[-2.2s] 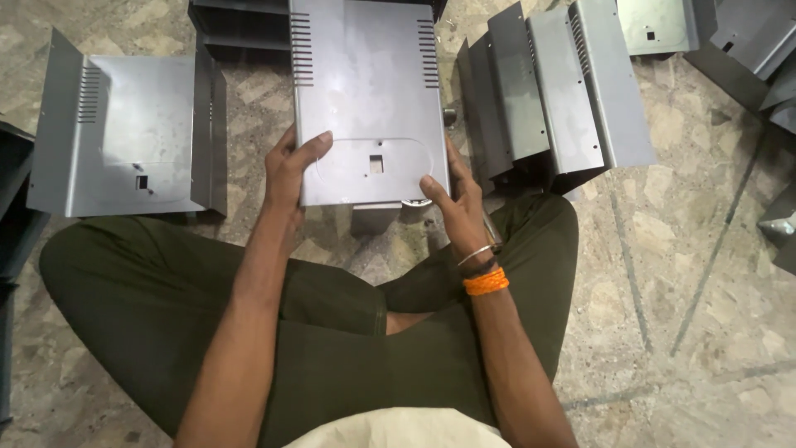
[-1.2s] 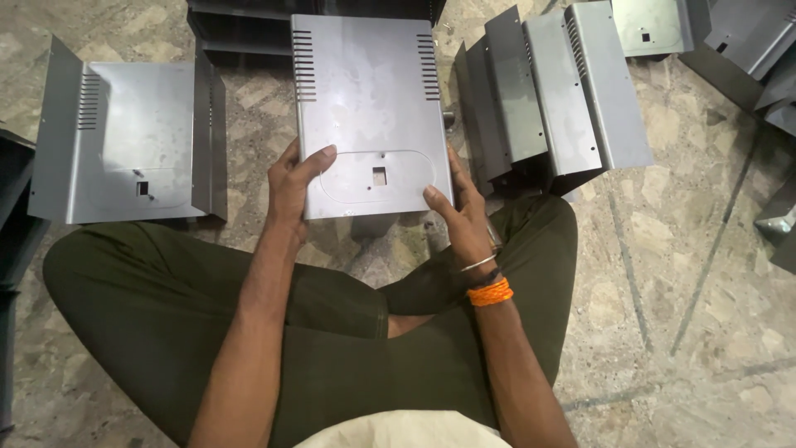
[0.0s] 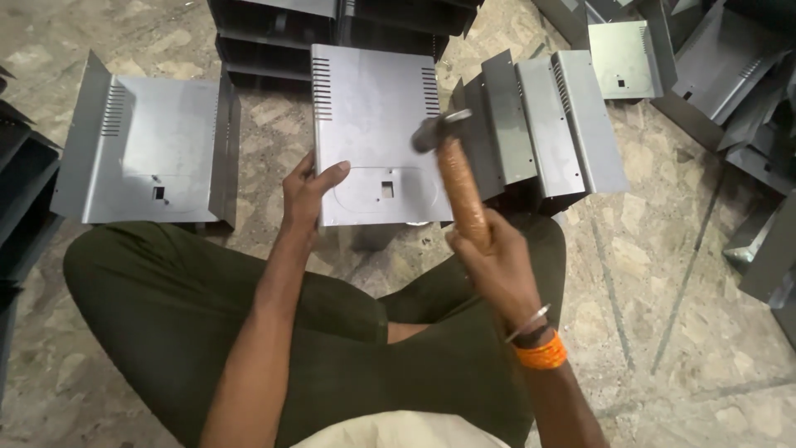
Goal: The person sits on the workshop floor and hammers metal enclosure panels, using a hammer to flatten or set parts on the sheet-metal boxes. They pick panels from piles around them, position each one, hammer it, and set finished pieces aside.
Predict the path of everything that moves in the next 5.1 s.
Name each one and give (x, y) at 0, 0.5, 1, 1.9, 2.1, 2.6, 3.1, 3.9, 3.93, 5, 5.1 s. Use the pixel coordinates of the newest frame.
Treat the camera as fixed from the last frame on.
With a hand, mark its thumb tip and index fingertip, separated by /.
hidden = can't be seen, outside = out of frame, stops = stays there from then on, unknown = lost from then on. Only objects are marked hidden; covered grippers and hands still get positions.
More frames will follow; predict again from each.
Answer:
gray vented sheet-metal enclosure panel: (379, 134) (381, 136) (384, 132) (385, 135) (383, 135) (381, 134) (379, 135) (375, 138) (372, 135) (150, 131) (133, 137)
wooden-handled ball-peen hammer: (460, 187) (436, 198) (428, 234) (426, 237) (492, 157) (516, 164) (476, 192) hidden hidden (452, 195) (452, 195)
left hand: (345, 167)/(331, 147) (348, 167)/(338, 151) (353, 165)/(343, 150) (353, 166)/(341, 151) (352, 166)/(340, 150) (351, 165)/(337, 147) (349, 167)/(338, 149) (339, 171)/(329, 155) (334, 170)/(325, 154) (124, 150)/(68, 116) (184, 125)/(148, 95)
right hand: (452, 232)/(462, 225) (427, 242)/(440, 231) (426, 274)/(432, 266) (425, 275)/(437, 253) (469, 209)/(481, 212) (488, 202)/(495, 203) (457, 201)/(464, 214) (443, 165)/(427, 173) (434, 165)/(422, 170) (248, 124)/(254, 105) (327, 97)/(326, 91)

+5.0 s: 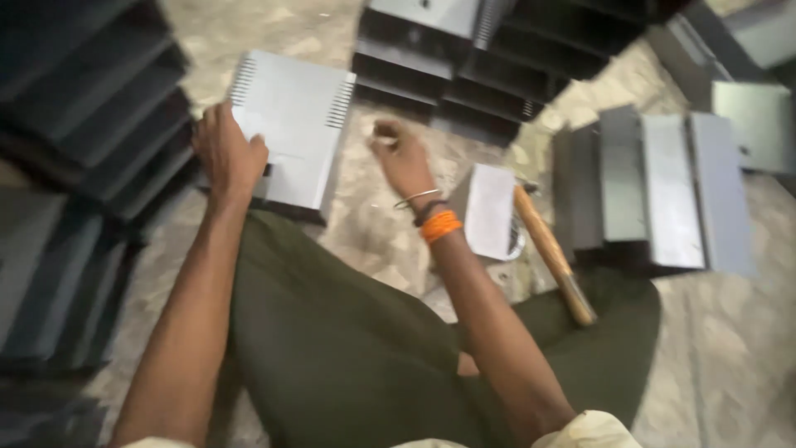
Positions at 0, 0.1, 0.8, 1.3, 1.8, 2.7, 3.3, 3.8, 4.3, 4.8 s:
left hand: (259, 142)/(228, 107) (318, 131)/(296, 101) (442, 204)/(438, 193) (443, 208)/(438, 197) (445, 208)/(439, 196) (444, 205)/(439, 193) (446, 208)/(440, 194) (447, 210)/(441, 194) (449, 207)/(445, 188) (464, 151)/(466, 139)
right hand: (372, 141)/(381, 124) (456, 132)/(455, 126) (496, 233)/(495, 225) (496, 232)/(496, 231) (496, 228)/(494, 225) (497, 224)/(496, 220) (480, 237)/(481, 227) (504, 228)/(509, 225) (496, 217)/(503, 202) (680, 201)/(767, 192)

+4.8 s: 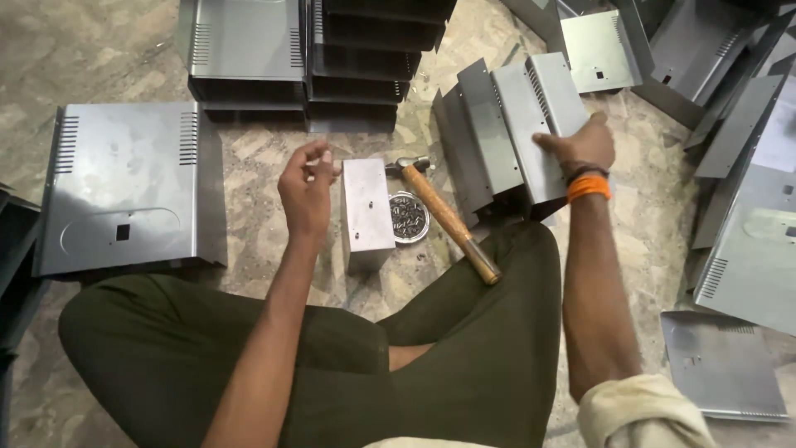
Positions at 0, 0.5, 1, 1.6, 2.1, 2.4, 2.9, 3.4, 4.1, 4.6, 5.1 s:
gray vented sheet-metal enclosure panel: (560, 118) (555, 105) (363, 138) (362, 167) (361, 166) (361, 170) (359, 169) (360, 172) stops
wooden-handled ball-peen hammer: (445, 218) (445, 218) (445, 218) (445, 218) (445, 218) (445, 218) (445, 218) (445, 218) (471, 234) (550, 210) (458, 257)
left hand: (328, 155)/(327, 142) (374, 131)/(361, 112) (307, 154)/(300, 147) (325, 196)/(311, 176) (326, 200)/(307, 176) (327, 198)/(309, 178) (327, 201)/(306, 181) (326, 200)/(307, 182) (321, 201)/(309, 185) stops
right hand: (543, 138)/(603, 109) (597, 119)/(641, 55) (420, 210)/(439, 155) (408, 229)/(429, 184) (407, 230)/(429, 184) (409, 230)/(428, 184) (410, 226)/(428, 181) (441, 199)/(447, 186) (454, 269)/(459, 261) (484, 268)/(484, 268) (432, 299)/(447, 275)

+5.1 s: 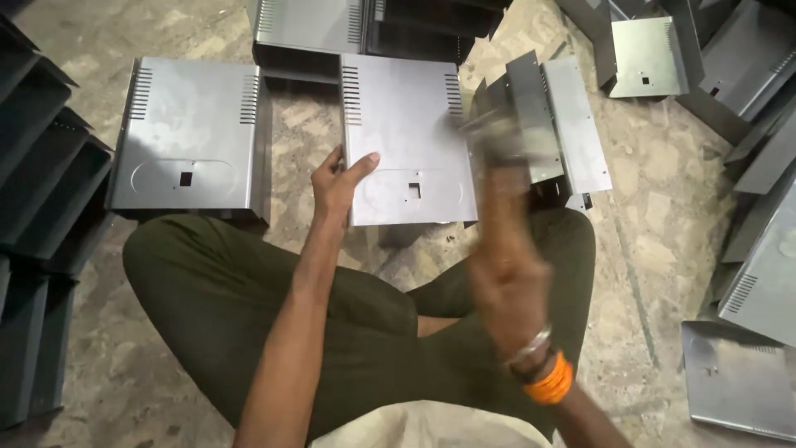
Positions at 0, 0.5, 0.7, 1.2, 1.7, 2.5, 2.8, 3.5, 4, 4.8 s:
gray vented sheet-metal enclosure panel: (408, 139) (414, 133) (409, 140) (412, 135) (417, 134) (386, 122) (198, 46) (184, 119) (186, 126) (186, 126)
wooden-handled ball-peen hammer: (506, 218) (454, 232) (538, 182) (619, 157) (514, 192) (490, 193) (482, 193) stops
left hand: (374, 156)/(361, 144) (378, 157)/(362, 142) (376, 159)/(358, 145) (376, 157)/(356, 141) (383, 158)/(365, 142) (317, 144)/(322, 139) (221, 31)/(215, 19) (249, 130)/(237, 103) (378, 187)/(381, 155) (373, 195)/(372, 165)
right hand: (473, 257)/(490, 237) (452, 265)/(466, 249) (494, 221)/(506, 220) (532, 197)/(539, 203) (498, 194)/(500, 208) (439, 154)/(439, 154) (416, 117)/(423, 96) (428, 189)/(428, 182) (425, 201)/(422, 182) (446, 165)/(447, 157)

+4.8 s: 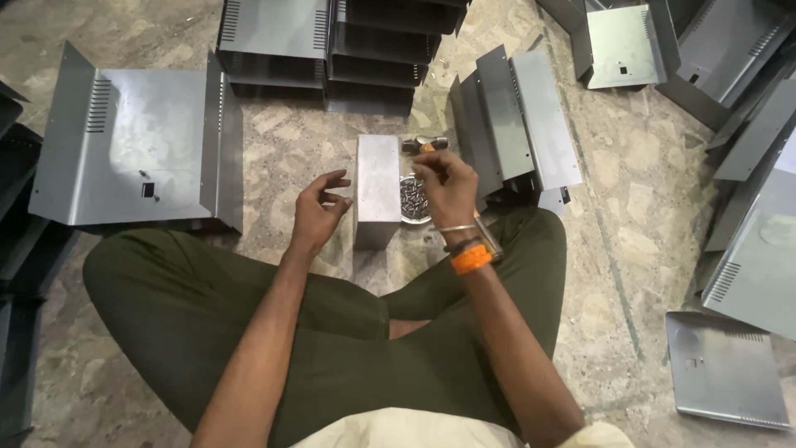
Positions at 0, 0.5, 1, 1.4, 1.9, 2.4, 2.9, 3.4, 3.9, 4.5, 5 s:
gray vented sheet-metal enclosure panel: (546, 119) (546, 119) (546, 119) (546, 119) (546, 119) (546, 119) (546, 119) (546, 119) (540, 103) (490, 67) (369, 137)
left hand: (348, 202)/(345, 172) (350, 204)/(346, 173) (349, 205)/(346, 175) (351, 205)/(345, 177) (351, 203)/(345, 177) (351, 202)/(345, 178) (352, 200)/(346, 176) (351, 201)/(345, 175) (345, 199)/(342, 176) (385, 85)/(384, 51) (325, 150)/(326, 144)
right hand: (416, 167)/(417, 159) (379, 203)/(376, 192) (387, 198)/(393, 178) (383, 202)/(381, 185) (369, 212)/(366, 193) (393, 179)/(395, 172) (378, 182)/(377, 161) (384, 178)/(385, 145) (528, 137)/(570, 109) (604, 78)/(581, 54) (425, 194)/(442, 150)

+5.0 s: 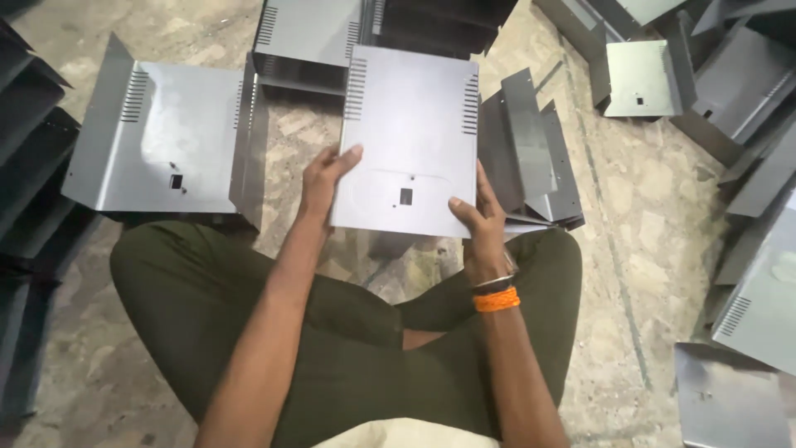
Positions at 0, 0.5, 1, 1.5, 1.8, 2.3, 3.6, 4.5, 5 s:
gray vented sheet-metal enclosure panel: (408, 141) (409, 139) (409, 139) (410, 138) (411, 139) (410, 140) (403, 146) (396, 153) (395, 149)
wooden-handled ball-peen hammer: (479, 202) (479, 202) (479, 202) (479, 202) (479, 202) (479, 202) (483, 192) (646, 171) (585, 185)
left hand: (357, 149)/(356, 143) (367, 162)/(358, 142) stops
right hand: (453, 201)/(472, 158) (451, 203)/(469, 162) (451, 201)/(471, 161) (451, 200)/(472, 160) (452, 201)/(472, 161) (451, 200)/(471, 162) (473, 189)/(484, 185) (538, 216)/(538, 209) (511, 235)/(519, 237)

